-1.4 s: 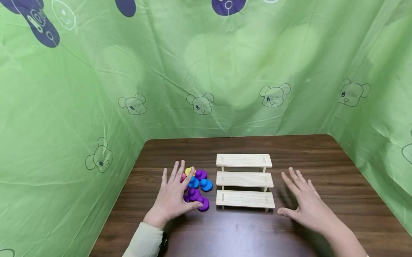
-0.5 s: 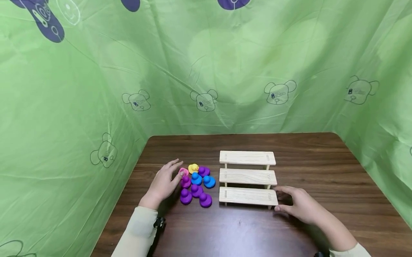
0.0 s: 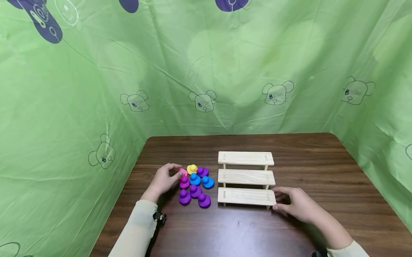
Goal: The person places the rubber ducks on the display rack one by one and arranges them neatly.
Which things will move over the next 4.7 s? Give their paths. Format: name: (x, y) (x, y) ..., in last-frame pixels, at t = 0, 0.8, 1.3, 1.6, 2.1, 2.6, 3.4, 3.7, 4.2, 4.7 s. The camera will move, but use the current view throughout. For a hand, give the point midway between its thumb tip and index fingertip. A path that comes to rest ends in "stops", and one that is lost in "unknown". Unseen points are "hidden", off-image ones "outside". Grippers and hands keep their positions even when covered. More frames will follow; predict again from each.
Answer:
pink rubber duck: (183, 173) (183, 173) (181, 171) (183, 169) (197, 157) (217, 151) (244, 153) (255, 154) (265, 156) (265, 156)
left hand: (180, 171) (180, 174) (179, 173) (181, 168) (194, 157) (215, 150) (245, 150) (257, 152) (267, 154) (268, 154)

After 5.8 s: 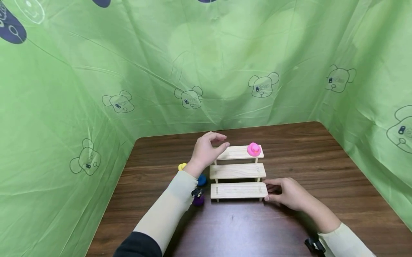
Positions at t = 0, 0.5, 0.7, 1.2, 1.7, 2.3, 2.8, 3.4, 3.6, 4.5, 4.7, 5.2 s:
yellow rubber duck: (182, 167) (182, 167) (182, 167) (182, 167) (184, 168) (183, 168) (183, 167) (183, 160) (185, 158) (196, 152) (199, 149) (210, 147)
left hand: (227, 142) (196, 144) (186, 150) (184, 163) (184, 167) (184, 167) (182, 165) (183, 158) (185, 156) (194, 150) (198, 148) (209, 146)

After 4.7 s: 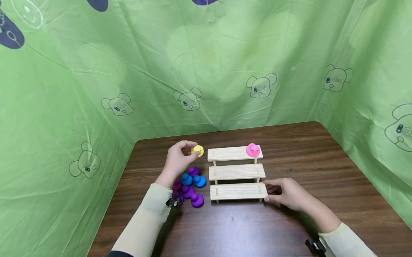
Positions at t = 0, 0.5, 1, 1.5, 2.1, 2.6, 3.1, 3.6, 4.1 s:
yellow rubber duck: (198, 151) (208, 148) (222, 149) (232, 150) stops
left hand: (197, 150) (208, 147) (223, 147) (233, 149) (238, 149) (237, 149) (234, 148) (219, 145) (202, 148)

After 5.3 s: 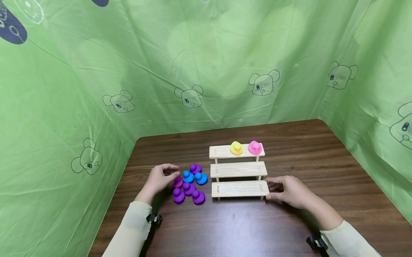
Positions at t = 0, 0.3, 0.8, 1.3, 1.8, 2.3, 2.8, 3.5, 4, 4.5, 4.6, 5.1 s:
magenta rubber duck: (178, 181) (177, 181) (174, 181) (173, 179) (173, 177) (173, 175) (174, 168) (182, 158) (190, 153) (200, 149) (202, 148) (211, 147)
left hand: (177, 172) (178, 181) (175, 180) (173, 178) (173, 178) (172, 175) (174, 167) (182, 157) (189, 153) (199, 148) (202, 147) (211, 146)

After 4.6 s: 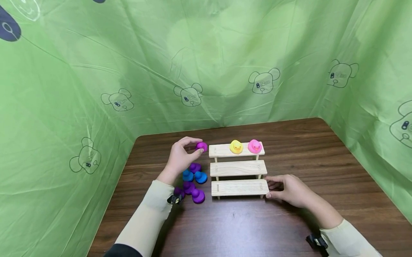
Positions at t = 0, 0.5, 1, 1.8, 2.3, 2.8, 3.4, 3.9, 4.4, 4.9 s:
magenta rubber duck: (202, 147) (211, 146) (216, 149) stops
left hand: (201, 146) (211, 145) (217, 148) (218, 149) (217, 147) (208, 147) (194, 155) (193, 168) stops

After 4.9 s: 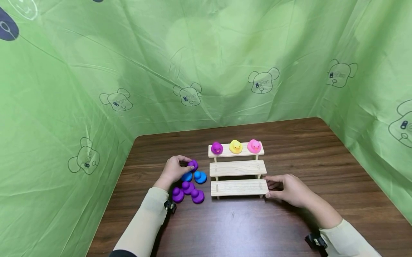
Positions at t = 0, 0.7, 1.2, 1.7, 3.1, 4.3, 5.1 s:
purple rubber duck: (193, 165) (193, 164) (191, 161) (197, 161) (235, 167) (255, 166) (256, 165)
left hand: (191, 165) (191, 165) (190, 161) (195, 161) (235, 167) (258, 165) (259, 165)

